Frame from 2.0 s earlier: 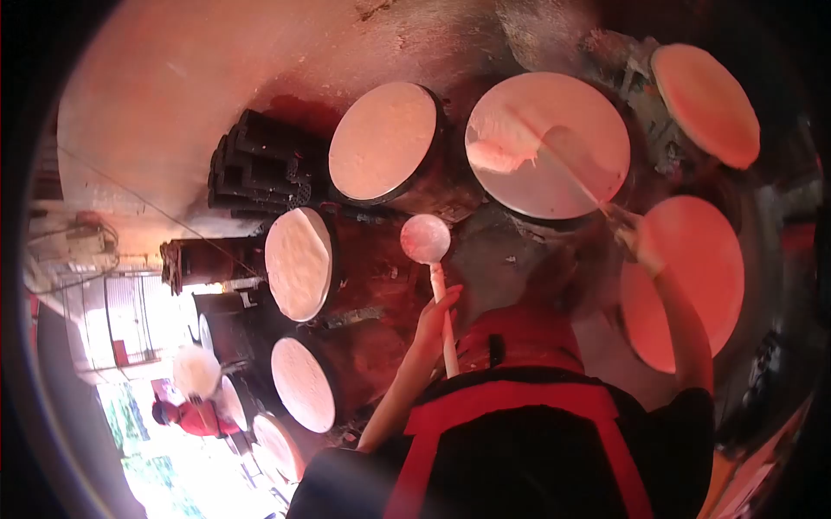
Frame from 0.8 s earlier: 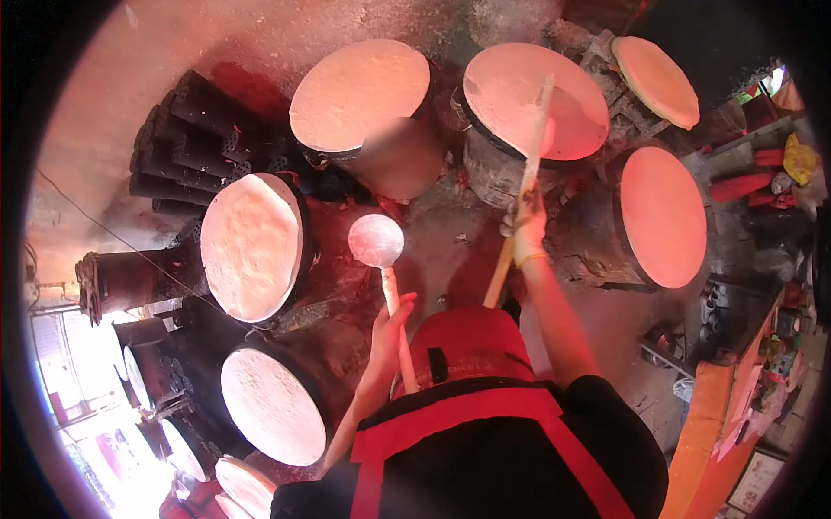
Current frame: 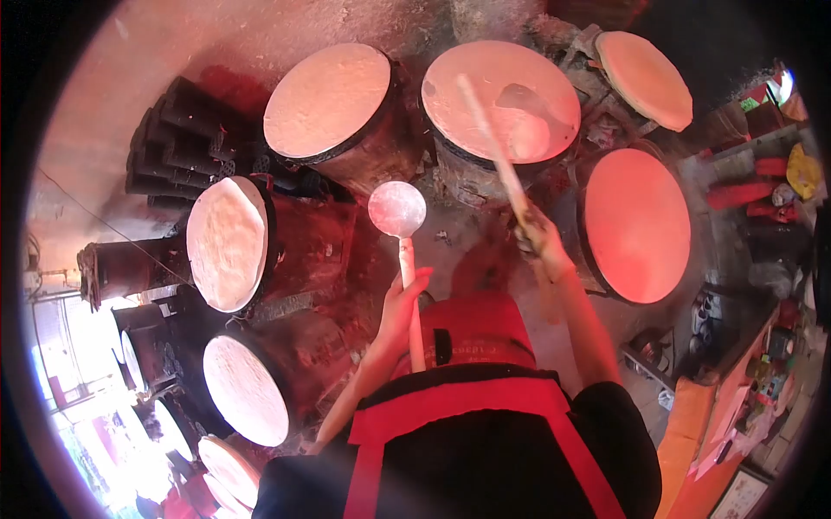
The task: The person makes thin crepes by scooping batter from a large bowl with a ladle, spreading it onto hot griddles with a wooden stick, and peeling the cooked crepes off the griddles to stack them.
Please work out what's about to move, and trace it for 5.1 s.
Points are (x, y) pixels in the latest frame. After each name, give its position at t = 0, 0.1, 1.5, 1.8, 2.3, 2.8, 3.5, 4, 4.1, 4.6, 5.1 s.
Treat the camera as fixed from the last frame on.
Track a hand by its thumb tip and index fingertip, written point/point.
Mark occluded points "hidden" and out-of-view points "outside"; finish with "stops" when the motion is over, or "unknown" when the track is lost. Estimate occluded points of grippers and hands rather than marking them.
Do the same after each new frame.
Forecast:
metal ladle with white handle: (406, 252) (422, 244) (440, 215) (437, 219) (462, 126) (436, 119) (431, 97) (424, 102) (422, 113) (391, 158) (315, 350)
long flat wooden stick: (512, 184) (558, 183) (524, 149) (533, 148) (551, 193) (545, 168) (521, 132) (501, 122) (493, 129) (518, 140) (306, 229)
left hand: (424, 279)/(428, 273) (441, 272)/(444, 266) (448, 237)/(446, 240) (447, 238)/(447, 243) (468, 135)/(463, 138) (441, 121)/(446, 129) (438, 101)/(429, 105) (434, 103)/(430, 109) (434, 108)/(434, 111) (388, 163)/(399, 155) (317, 346)/(321, 357)
right hand: (528, 214)/(525, 197) (563, 205)/(560, 197) (526, 167)/(527, 157) (537, 167)/(539, 159) (543, 218)/(549, 203) (543, 185)/(545, 174) (527, 148)/(525, 144) (515, 139)/(509, 123) (514, 150)/(508, 132) (550, 164)/(538, 144) (319, 234)/(320, 226)

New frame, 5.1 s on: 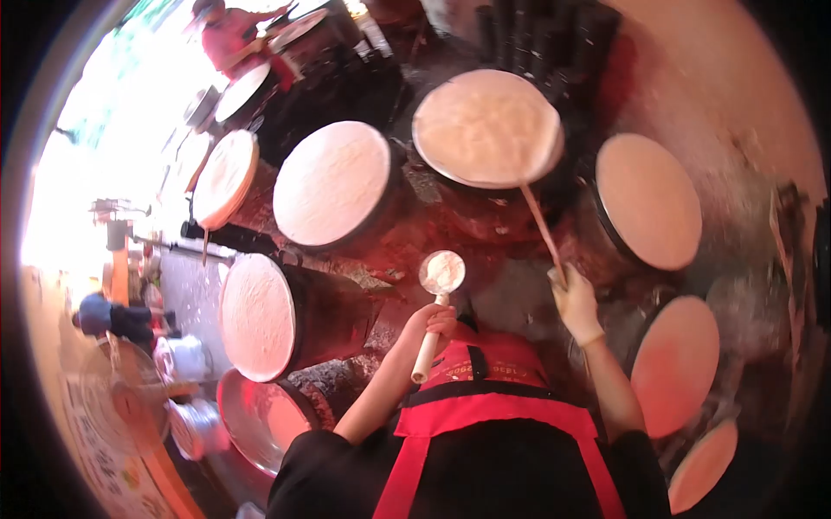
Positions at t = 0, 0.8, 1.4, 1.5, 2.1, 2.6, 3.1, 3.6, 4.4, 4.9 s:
metal ladle with white handle: (440, 302) (323, 247) (317, 225) (311, 226) (232, 374) (216, 397) (225, 418) (281, 465) (248, 433) (265, 428)
long flat wooden stick: (554, 256) (402, 147) (429, 5) outside (188, 129) (252, 150) (226, 181) (227, 400) (253, 418) (267, 416)
thin crepe with curled edge: (488, 128) (480, 126) (478, 75) (480, 60) (210, 170) (228, 178) stops
left hand: (445, 303)/(434, 310) (327, 252)/(329, 250) (319, 233)/(325, 224) (314, 234)/(320, 223) (236, 373)/(238, 370) (219, 403)/(218, 393) (228, 426)/(225, 416) (279, 463)/(280, 463) (246, 434)/(247, 433) (267, 427)/(267, 426)
right hand: (555, 274)/(559, 268) (431, 152)/(438, 143) (451, 40)/(460, 41) (451, 30)/(459, 31) (170, 125)/(171, 129) (245, 161)/(251, 160) (222, 189)/(225, 191) (223, 398)/(228, 397) (254, 420)/(258, 414) (268, 415)/(268, 410)

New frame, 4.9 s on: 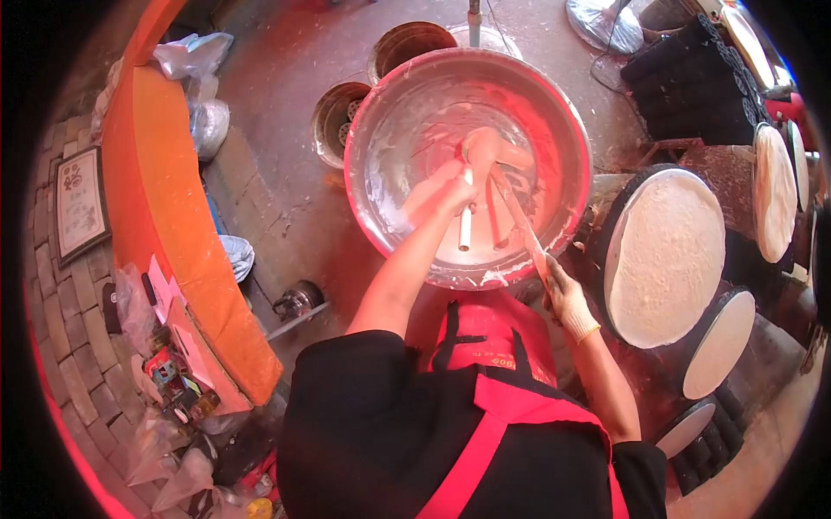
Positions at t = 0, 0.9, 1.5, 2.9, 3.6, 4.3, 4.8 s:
metal ladle with white handle: (469, 178) hidden (443, 441) (680, 485) (685, 478) (675, 457) (660, 461)
long flat wooden stick: (536, 253) outside (615, 434) (647, 484) (669, 467) (674, 464) (670, 471)
left hand: (474, 188)/(474, 183) outside (458, 440)/(452, 441) (674, 488)/(675, 486) (671, 486)/(667, 485) (661, 467)/(660, 464) (649, 469)/(649, 465)
right hand: (549, 279)/(549, 259) (580, 482)/outside (590, 456)/(605, 458) (639, 486)/(644, 485) (672, 465)/(672, 462) (675, 465)/(677, 462) (665, 474)/(670, 470)

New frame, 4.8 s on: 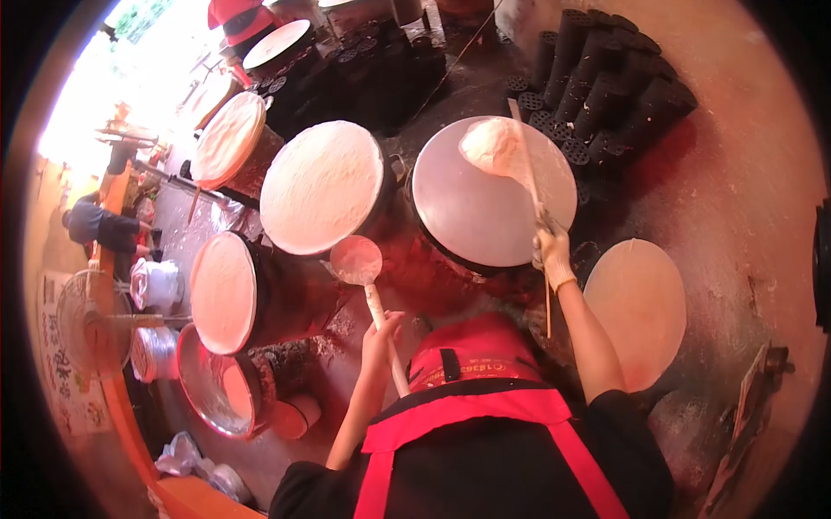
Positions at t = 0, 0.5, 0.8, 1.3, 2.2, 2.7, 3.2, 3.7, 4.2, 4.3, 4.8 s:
metal ladle with white handle: (373, 298) (386, 329) (386, 333) (394, 305) (283, 345) (309, 346) (369, 342) (411, 339) (414, 328) (412, 325) (421, 275)
long flat wooden stick: (538, 208) (564, 193) (554, 209) (563, 230) (407, 219) (408, 261) (436, 285) (512, 254) (533, 274) (529, 277) (520, 289)
left hand: (394, 317)/(398, 314) (410, 337)/(414, 334) (411, 344)/(414, 342) (415, 328)/(416, 327) (295, 364)/(300, 362) (320, 369)/(324, 369) (379, 370)/(384, 360) (427, 364)/(430, 368) (418, 348)/(424, 349) (419, 344)/(423, 345) (429, 279)/(423, 293)
right hand: (539, 223)/(540, 209) (568, 202)/(565, 192) (575, 216)/(561, 210) (573, 246)/(565, 239) (401, 223)/(409, 216) (407, 261)/(404, 263) (439, 300)/(438, 285) (507, 254)/(511, 238) (526, 285)/(533, 271) (520, 290)/(528, 276) (524, 315)/(529, 296)

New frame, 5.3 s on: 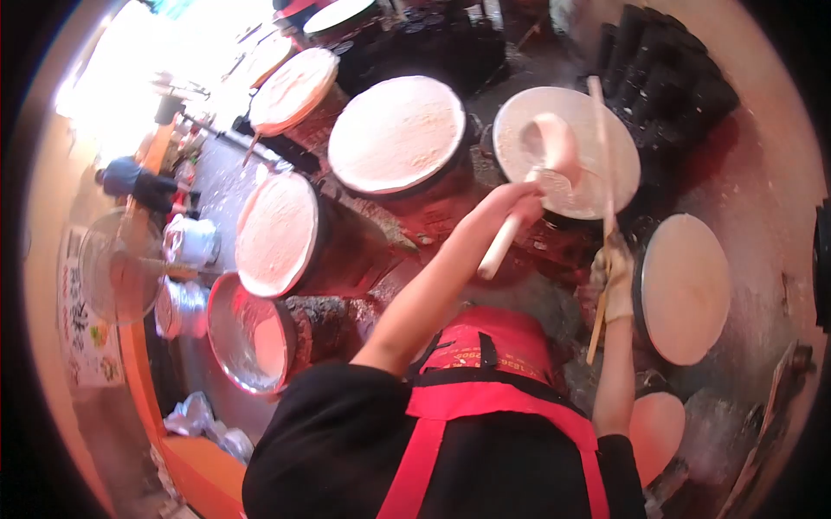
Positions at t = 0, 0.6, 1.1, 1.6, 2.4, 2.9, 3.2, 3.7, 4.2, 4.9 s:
metal ladle with white handle: (527, 197) (462, 250) (570, 249) (642, 282) (719, 385) (739, 367) (725, 347) (763, 278) (653, 203) (614, 241)
long flat wooden stick: (609, 214) (526, 263) (655, 258) (750, 344) outside outside (651, 437) (686, 345) (691, 312) (696, 317)
thin smooth round crepe: (686, 288) (686, 288) (684, 288) (723, 302) outside stops
left hand: (537, 187)/(538, 193) (469, 256)/(467, 262) (558, 254)/(568, 263) (638, 286)/(637, 292) (727, 374)/(727, 386) (729, 377)/(730, 370) (721, 352)/(718, 353) (753, 271)/(757, 271) (651, 220)/(643, 221) (614, 264)/(610, 265)
right hand: (614, 234)/(606, 231) (524, 301)/(539, 286) (649, 289)/(665, 283) (750, 340)/(752, 340) outside outside (639, 448)/(639, 436) (679, 338)/(686, 346) (690, 310)/(692, 313) (690, 336)/(691, 325)

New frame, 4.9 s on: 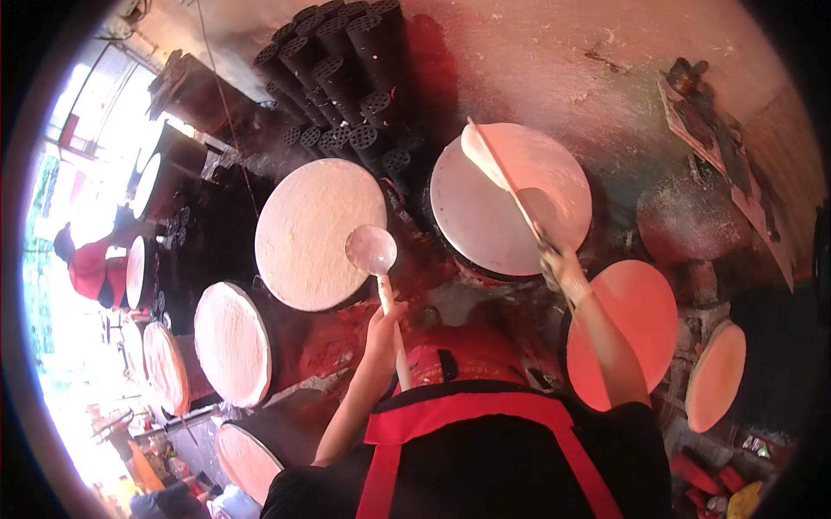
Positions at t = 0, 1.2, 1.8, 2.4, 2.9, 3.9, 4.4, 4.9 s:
metal ladle with white handle: (384, 288) (414, 330) (313, 375) (319, 375) (401, 369) (426, 338) (418, 309) (477, 263)
long flat wooden stick: (531, 224) (572, 267) (416, 230) (475, 301) (514, 308) (557, 301) (526, 300) (502, 303)
left hand: (402, 302)/(403, 305) (430, 349)/(431, 351) (326, 395)/(329, 390) (330, 396)/(333, 386) (413, 391)/(416, 389) (435, 354)/(432, 355) (425, 323)/(424, 326) (482, 255)/(479, 265)
right hand: (543, 247)/(535, 234) (576, 279)/(572, 266) (414, 252)/(424, 241) (467, 307)/(474, 295) (511, 326)/(514, 312) (549, 304)/(557, 289) (527, 322)/(530, 304) (509, 325)/(502, 324)

